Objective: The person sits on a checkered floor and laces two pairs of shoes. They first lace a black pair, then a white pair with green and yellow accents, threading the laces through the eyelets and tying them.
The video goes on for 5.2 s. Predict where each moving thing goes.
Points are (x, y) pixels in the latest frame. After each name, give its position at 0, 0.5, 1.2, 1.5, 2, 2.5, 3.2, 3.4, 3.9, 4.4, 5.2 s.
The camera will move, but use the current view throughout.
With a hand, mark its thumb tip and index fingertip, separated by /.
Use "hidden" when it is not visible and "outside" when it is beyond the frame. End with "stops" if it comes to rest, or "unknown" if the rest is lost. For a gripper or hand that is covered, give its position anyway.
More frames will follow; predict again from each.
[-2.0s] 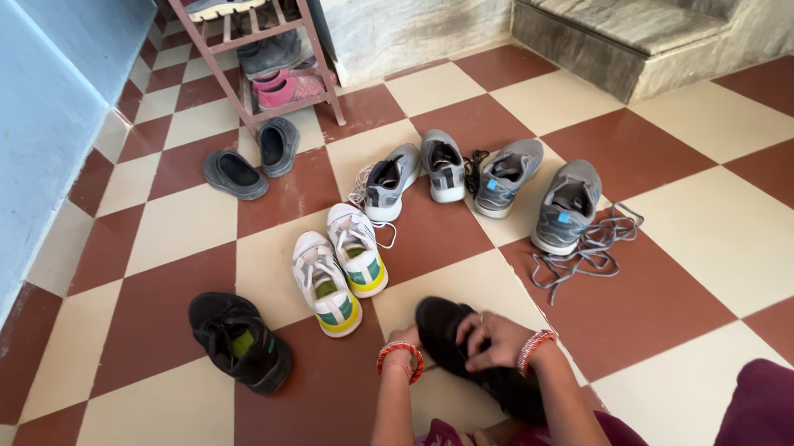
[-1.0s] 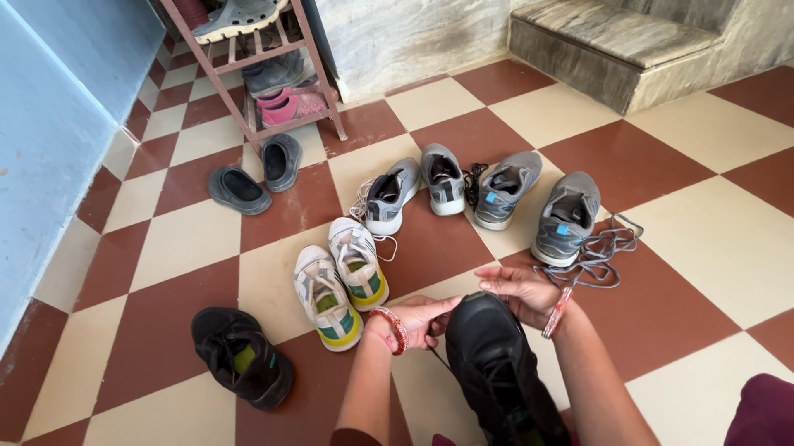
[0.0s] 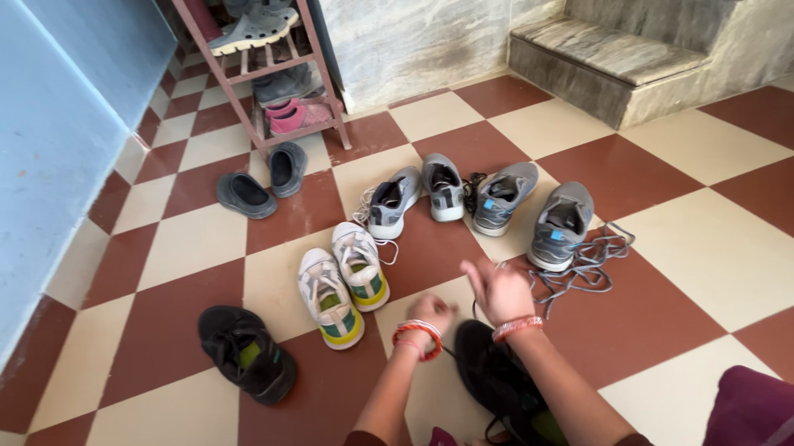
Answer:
black sneaker with green insole: (502, 382) (477, 347) (489, 319) (489, 331) (486, 336) (485, 339) (473, 355) (474, 355) (464, 356) (458, 354) (460, 350)
black shoelace: (457, 344) (468, 300) (416, 313) (450, 311) (470, 299) (472, 312) (463, 324) (465, 323) (478, 317) (472, 328) (482, 332)
left hand: (458, 306)/(444, 312) (435, 287)/(419, 293) (333, 301)/(325, 303) (427, 287)/(403, 270) (463, 301)/(461, 299) (461, 310)/(461, 309) (461, 322)/(459, 325) (466, 324)/(465, 327) (450, 339)/(448, 320) (437, 338)/(429, 319) (443, 341)/(440, 319)
right hand: (464, 267)/(484, 280) (447, 355)/(466, 348) (467, 317)/(474, 313) (464, 317)/(456, 293) (483, 297)/(480, 290) (499, 315)/(493, 306) (486, 325)/(479, 317) (482, 322)/(474, 313) (516, 301)/(516, 298) (477, 333)/(469, 325) (472, 300)/(469, 305)

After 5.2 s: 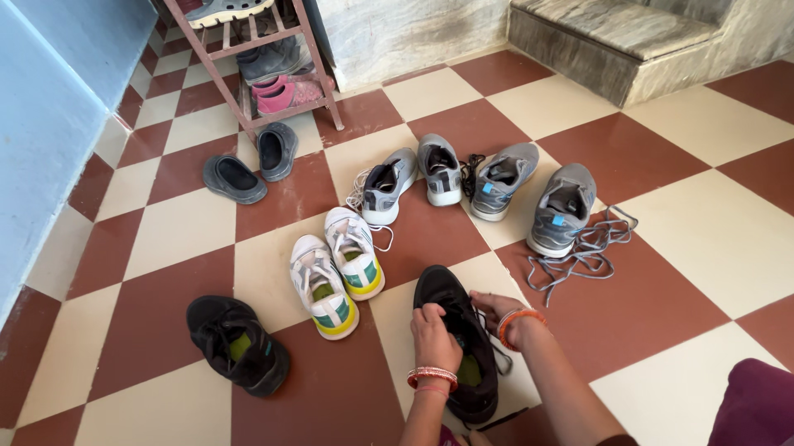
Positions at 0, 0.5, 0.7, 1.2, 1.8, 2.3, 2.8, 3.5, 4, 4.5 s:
black sneaker with green insole: (459, 343) (451, 346) (449, 348) (452, 356) (452, 356) (452, 356) (452, 351) stops
black shoelace: (481, 325) (498, 287) (501, 300) (458, 304) (485, 324) (481, 323) (474, 326) (437, 320) stops
left hand: (442, 335)/(439, 313) (432, 334)/(425, 313) (443, 319)/(427, 305) (462, 312)/(460, 304) (474, 327)/(471, 324) (478, 321)/(474, 320) (440, 340)/(435, 324) (420, 320)/(419, 321) (424, 319)/(426, 319) (422, 314)/(429, 324)
right hand: (471, 291)/(468, 296) (564, 219)/(557, 216) (525, 251)/(518, 256) (463, 321)/(466, 324) (485, 274)/(475, 272) (474, 292)/(469, 293) (484, 300)/(472, 311) (441, 320)/(439, 317) stops

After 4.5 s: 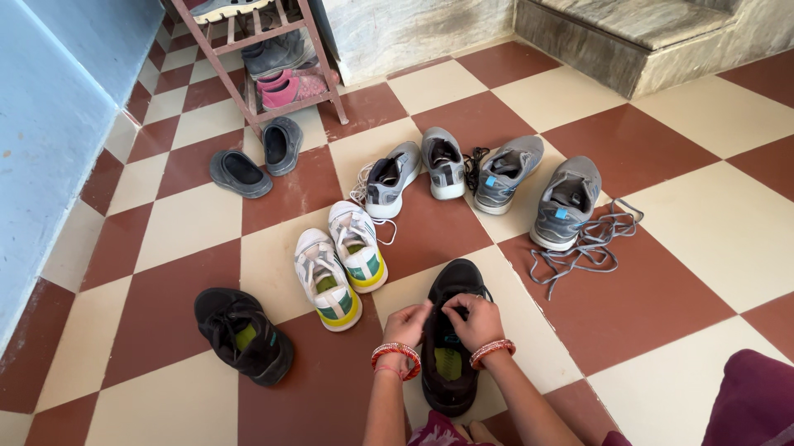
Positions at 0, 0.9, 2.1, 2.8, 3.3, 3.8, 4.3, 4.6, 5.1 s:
black shoelace: (443, 308) (393, 296) (415, 309) (463, 298) (463, 303) (478, 315) (475, 305) (494, 295) (509, 319)
left hand: (427, 303)/(434, 312) (310, 284)/(326, 288) (394, 280)/(402, 275) (457, 301)/(453, 292) (465, 302)/(453, 301) (461, 320)/(455, 304) (434, 318)/(431, 293) (432, 318)/(427, 297) (445, 319)/(436, 297)
right hand: (446, 310)/(449, 307) (473, 300)/(471, 291) (463, 305)/(472, 299) (477, 300)/(474, 305) (477, 301)/(472, 305) (482, 303)/(479, 305) (490, 307)/(482, 289) (539, 284)/(535, 277) (553, 260)/(553, 241)

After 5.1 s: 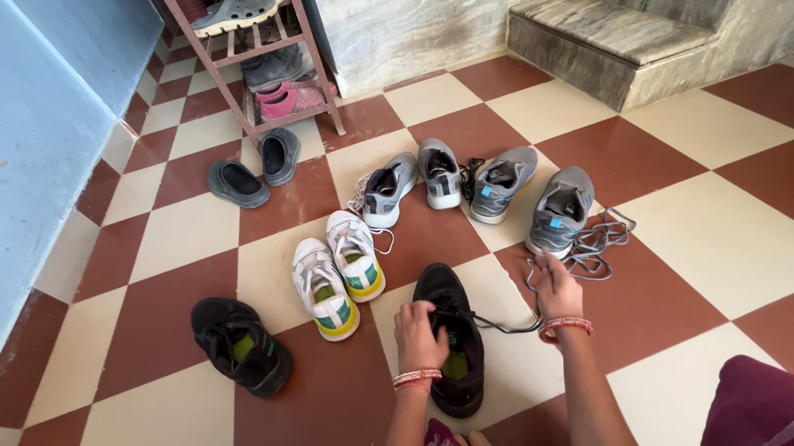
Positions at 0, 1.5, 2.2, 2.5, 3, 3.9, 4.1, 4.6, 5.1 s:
black shoelace: (504, 327) (490, 305) (433, 316) (430, 321) (431, 323) (430, 317) (422, 310) (420, 321) (422, 309)
left hand: (441, 328)/(432, 306) (444, 332)/(427, 322) (417, 329)/(418, 326) (418, 326)/(419, 322) (416, 321)/(422, 322) (421, 320)/(426, 320) (395, 305)/(399, 309) (374, 300)/(376, 302) (396, 306)/(391, 312)
right hand: (546, 269)/(546, 250) (526, 224)/(509, 231) (445, 313)/(442, 308) (439, 325)/(436, 319) (441, 324)/(437, 320) (437, 320)/(437, 314) (460, 325)/(462, 302) (481, 311)/(495, 307) (482, 311)/(494, 308)

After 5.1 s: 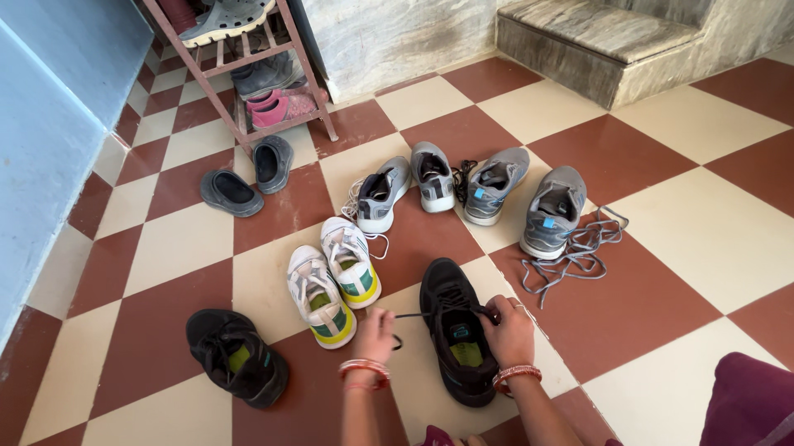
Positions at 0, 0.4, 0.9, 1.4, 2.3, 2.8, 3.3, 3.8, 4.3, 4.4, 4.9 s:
black sneaker with green insole: (458, 332) (453, 337) (459, 336) (461, 336) (458, 338) (446, 339) stops
black shoelace: (419, 315) (422, 324) (467, 311) (470, 310) (493, 319) (484, 325) (478, 329) (479, 302) (483, 325) (449, 310) (440, 307)
left hand: (392, 312)/(388, 319) (390, 307)/(396, 297) (463, 311)/(461, 303) (468, 311)/(459, 306) (434, 336)/(420, 315) (423, 336)/(413, 320) (423, 338)/(415, 322) (426, 342)/(418, 328) (447, 325)/(434, 308) (447, 310)/(443, 300) (434, 318)/(419, 312)
right hand: (479, 314)/(491, 311) (476, 311)/(475, 311) (489, 311)/(481, 311) (488, 311)/(480, 310) (550, 284)/(538, 288) (501, 333)/(503, 331) (474, 291)/(480, 323) (507, 267)/(503, 267) (493, 274)/(487, 253) (458, 299)/(457, 265) (455, 303)/(450, 286)

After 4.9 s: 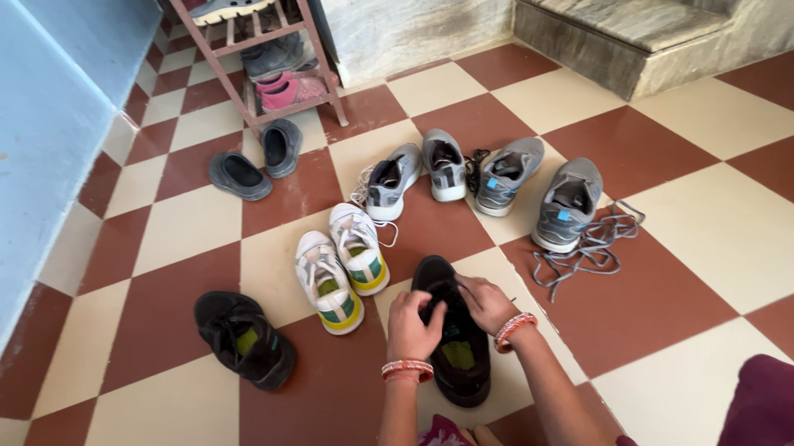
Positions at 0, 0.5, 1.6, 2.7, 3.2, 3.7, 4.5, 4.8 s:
black sneaker with green insole: (452, 332) (450, 336) (453, 337) (467, 320) (469, 327) (469, 327) (470, 340) (473, 338)
black shoelace: (450, 297) (437, 309) (437, 318) (423, 299) (464, 273) (460, 304) (474, 262) (471, 263)
left hand: (445, 308)/(430, 302) (425, 322)/(426, 317) (423, 316)/(428, 317) (389, 303)/(380, 310) (471, 210)/(490, 193) (435, 230)/(452, 203) (473, 294)/(475, 284) (470, 315)/(470, 313)
right hand: (466, 295)/(461, 277) (452, 301)/(449, 294) (441, 327)/(444, 315) (483, 311)/(502, 308) (455, 240)/(448, 246) (479, 299)/(480, 293) (474, 251)/(460, 256) (484, 248)/(470, 251)

